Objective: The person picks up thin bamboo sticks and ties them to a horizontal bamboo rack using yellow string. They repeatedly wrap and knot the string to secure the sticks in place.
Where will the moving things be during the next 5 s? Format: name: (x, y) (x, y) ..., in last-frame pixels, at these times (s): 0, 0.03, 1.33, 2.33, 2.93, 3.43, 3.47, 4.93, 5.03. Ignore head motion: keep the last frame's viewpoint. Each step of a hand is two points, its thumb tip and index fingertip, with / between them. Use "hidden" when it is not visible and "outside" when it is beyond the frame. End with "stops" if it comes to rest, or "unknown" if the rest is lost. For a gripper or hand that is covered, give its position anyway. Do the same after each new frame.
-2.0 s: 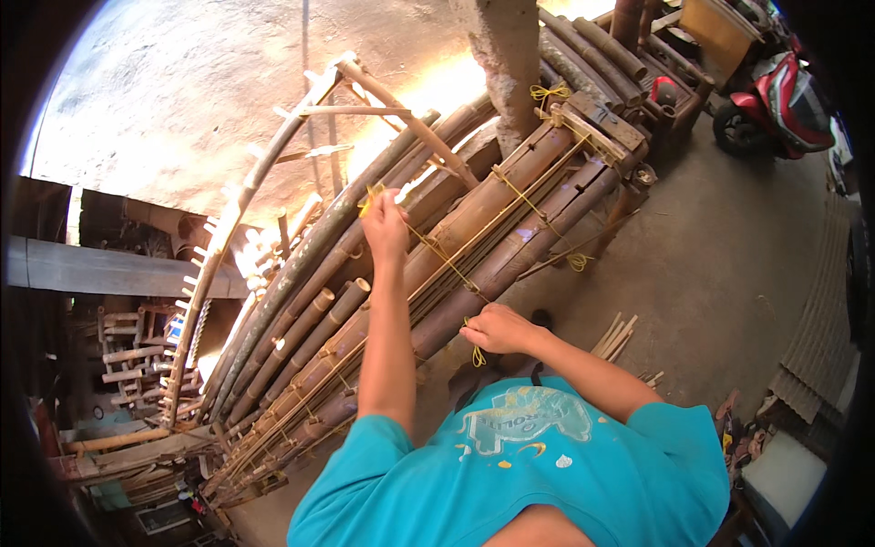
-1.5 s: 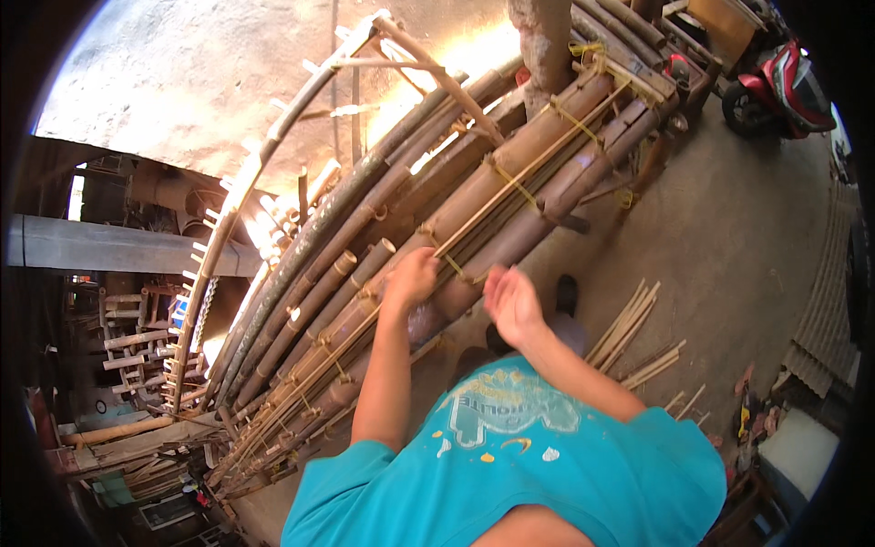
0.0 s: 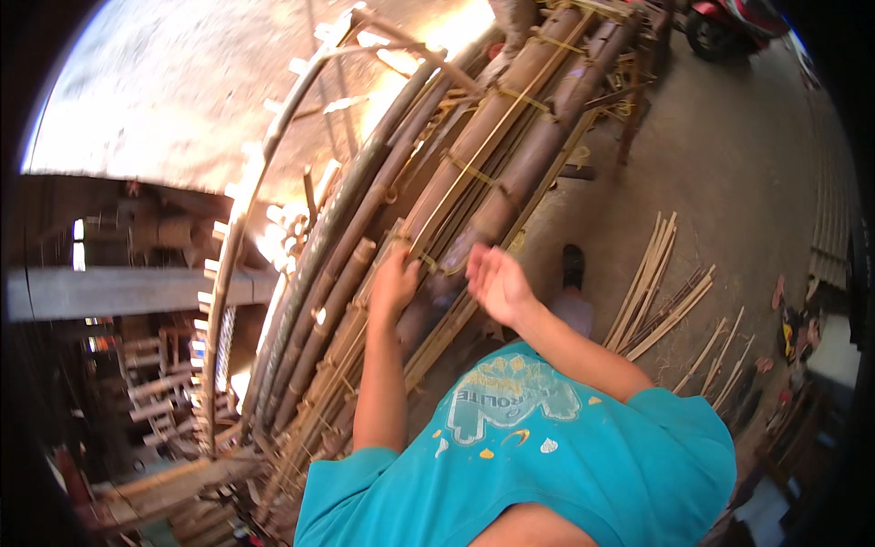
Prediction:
long thin bamboo stick: (390, 287) (390, 287) (390, 287) (372, 317) (372, 318) (372, 318) (372, 318) hidden hidden
yellow string: (427, 260) (427, 260) (410, 250) (421, 253) stops
yellow string: hidden hidden (358, 306) (296, 303) (382, 327) (366, 324) (361, 325) (393, 336) (401, 338)
left hand: (413, 258)/(409, 257) (417, 253)/(412, 252) (367, 201)/(379, 203) (375, 312)/(380, 308) (367, 310)/(374, 310) (332, 263)/(335, 264) (330, 263)/(332, 266) (429, 214)/(426, 212) (417, 218)/(413, 215)
right hand: (490, 252)/(474, 253) (477, 242)/(462, 245) (456, 324)/(466, 320) (325, 323)/(349, 333) (408, 387)/(426, 383) (399, 388)/(411, 392) (398, 387)/(409, 391) (419, 370)/(427, 375) (426, 361)/(434, 367)

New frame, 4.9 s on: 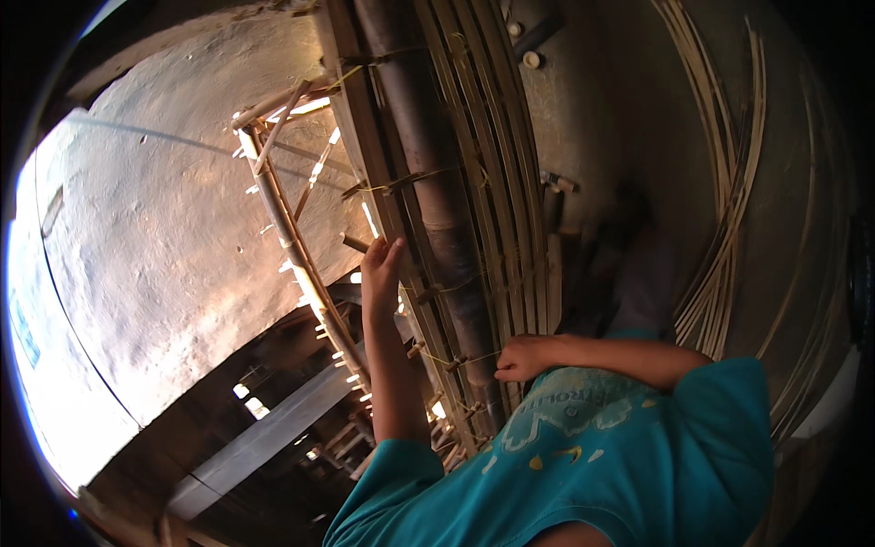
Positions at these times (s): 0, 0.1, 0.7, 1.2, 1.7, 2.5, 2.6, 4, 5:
long thin bamboo stick: hidden hidden (431, 306) (430, 300) (406, 269) (424, 260) (425, 264) stops
yellow string: (390, 185) (390, 185) (390, 185) (390, 185) (390, 185) (347, 210) (353, 233) (359, 185) (334, 185)
yellow string: (458, 361) (461, 362) (400, 374) stops
left hand: (399, 243)/(402, 238) (391, 257)/(393, 251) (438, 297)/(427, 292) (443, 286)/(439, 280) (410, 219)/(395, 222) (424, 193)/(419, 192) (425, 195)/(420, 195) (418, 184)/(425, 185) (421, 181)/(430, 183)
right hand: (501, 377)/(516, 373) (501, 366)/(517, 363) (476, 293)/(471, 273) (469, 194)/(461, 175) (371, 156)/(362, 166) (329, 203)/(348, 198) (330, 221)/(346, 205) (328, 168)/(343, 171) (310, 159)/(325, 157)

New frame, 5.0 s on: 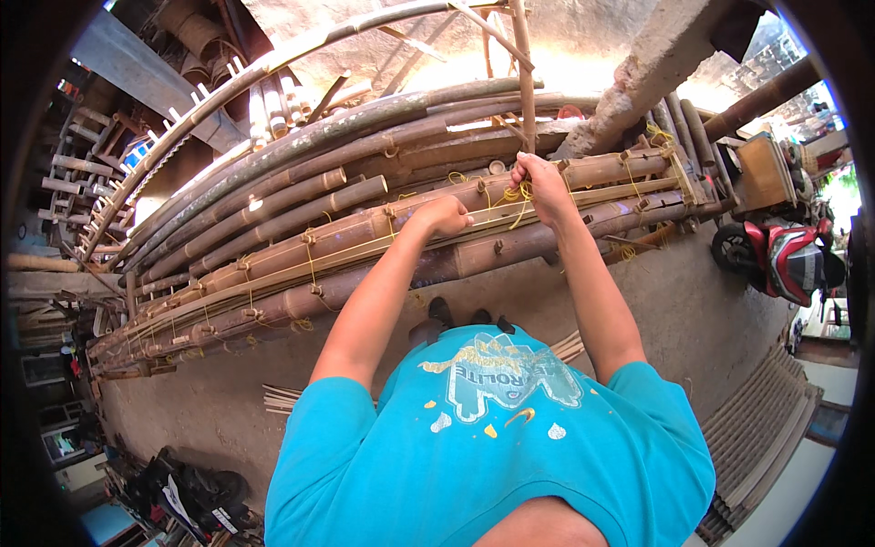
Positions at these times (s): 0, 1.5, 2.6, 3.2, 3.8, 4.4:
yellow string: (511, 200) (470, 157) (466, 151) (488, 195) stops
left hand: (471, 222)/(464, 223) (468, 228)/(462, 224) (471, 231)/(467, 230) (472, 231)/(474, 225) (471, 232)/(472, 227) (483, 212)/(483, 212)
right hand: (521, 155)/(521, 173) (491, 131)/(494, 144) (485, 132)/(489, 141) (501, 191)/(512, 192) (497, 225)/(499, 220) (501, 206)/(504, 206)

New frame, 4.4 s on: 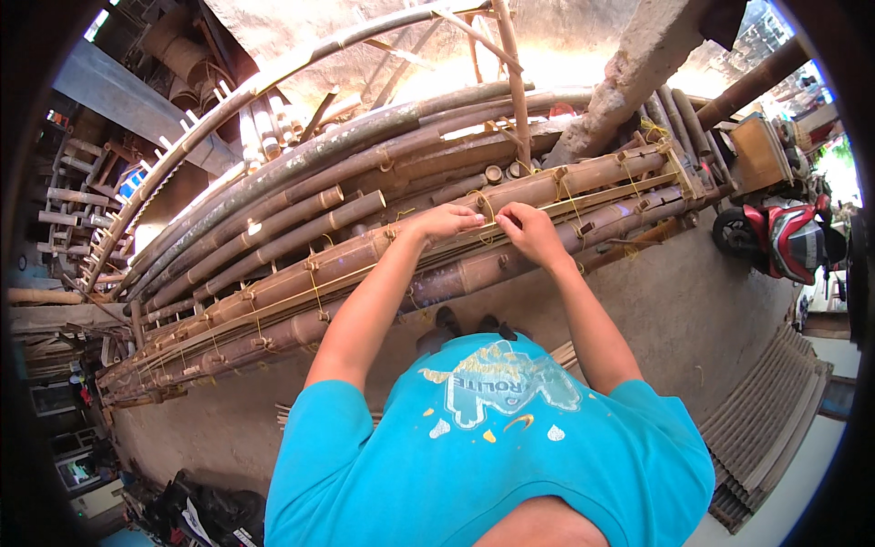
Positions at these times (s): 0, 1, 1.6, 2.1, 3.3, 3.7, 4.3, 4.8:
yellow string: (489, 215) (477, 158) (471, 178) (473, 162) (481, 211) (483, 159) (501, 258) (505, 260)
left hand: (484, 226)/(484, 224) (479, 179)/(476, 172) (468, 248)/(466, 234) (468, 248)/(463, 238) (473, 245)/(467, 238) (480, 241)/(472, 235) stops
right hand: (501, 220)/(504, 218) (494, 204)/(488, 214) (493, 161)/(496, 175) (484, 150)/(488, 164) (482, 179)/(508, 187) (501, 177)/(499, 194) (495, 302)/(505, 306) (529, 292)/(531, 295)

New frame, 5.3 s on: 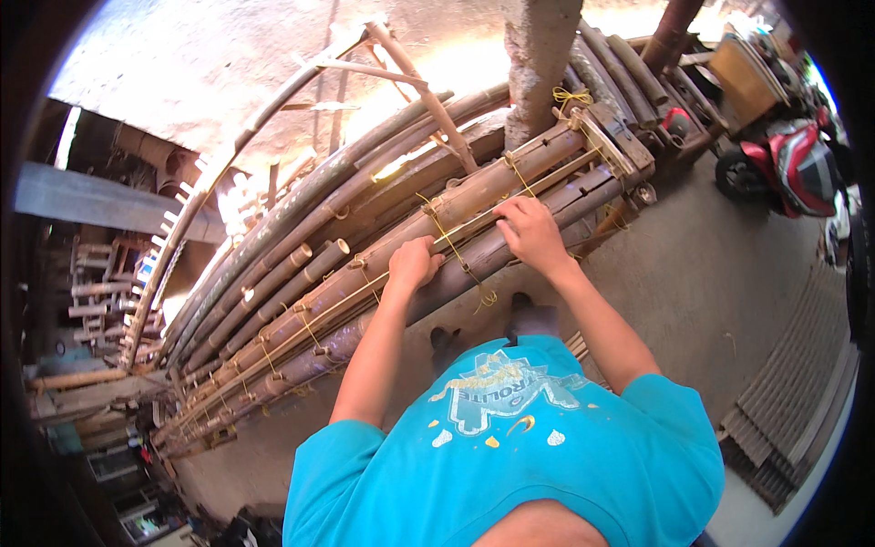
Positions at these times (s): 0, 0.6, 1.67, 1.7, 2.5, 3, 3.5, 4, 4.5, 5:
long thin bamboo stick: (362, 290) (364, 300) (369, 303) (368, 298) (314, 310) (323, 291) (320, 287) (330, 308) (340, 319) (338, 322)
yellow string: (310, 330) (310, 330) (310, 330) (310, 330) (310, 330) (310, 330) (310, 330) (323, 350) (303, 372) (329, 355)
left hand: (441, 261)/(431, 251) (440, 258)/(439, 245) (452, 256)/(446, 251) (452, 254)/(445, 248) (336, 350)/(324, 346) (322, 330)/(316, 320) (323, 327)/(316, 318) (330, 326)/(326, 319) stops
right hand: (502, 225)/(500, 214) (470, 232)/(468, 232) (482, 231)/(480, 229) (483, 228)/(480, 227) (419, 244)/(424, 240) (350, 398)/(355, 394) (345, 363)/(353, 353) (304, 326)/(307, 337) (274, 355)/(299, 364) (323, 376)/(347, 371)

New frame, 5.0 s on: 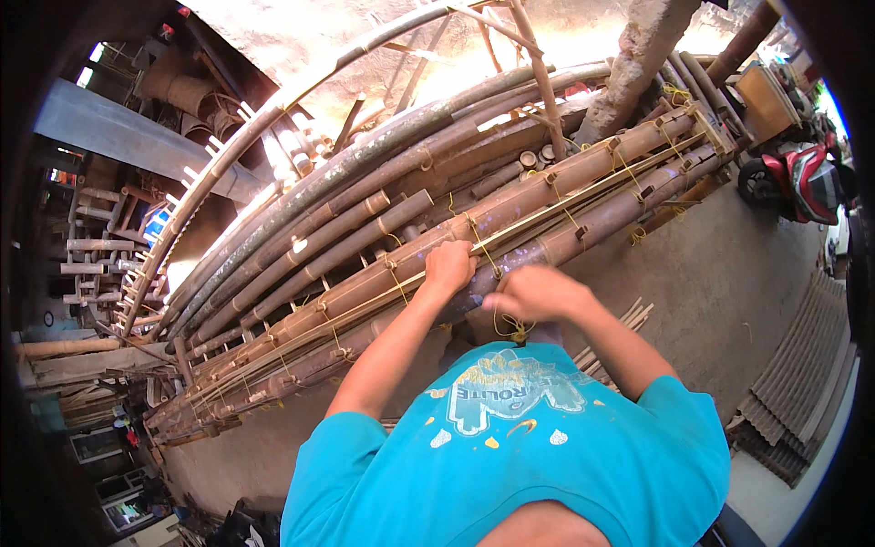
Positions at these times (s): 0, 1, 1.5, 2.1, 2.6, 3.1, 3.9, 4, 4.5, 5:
long thin bamboo stick: (410, 280) (407, 290) (402, 285) (397, 273) (397, 273) (368, 288) stops
yellow string: (498, 280) (465, 240) (454, 218) (479, 253) (479, 253) (479, 253) (479, 253) (479, 253) hidden hidden
yellow string: hidden hidden hidden (281, 360) (281, 360) (281, 360) (281, 360) (281, 360) (281, 360) (249, 356)
left hand: (476, 260)/(470, 253) (471, 264)/(472, 259) (472, 258)/(472, 255) (349, 258)/(345, 248) (326, 316)/(321, 303) (338, 312)/(342, 306) (325, 256)/(325, 259) (318, 262)/(318, 265) (292, 346)/(291, 334) (292, 338)/(295, 331)
right hand: (493, 305)/(514, 302) (456, 188)/(459, 212) (440, 192)/(458, 203) (494, 269)/(488, 278) (365, 359)/(357, 363) (289, 294)/(317, 284) (339, 383)/(354, 387) (342, 380)/(357, 384) (309, 378)/(305, 377) (249, 328)/(274, 322)

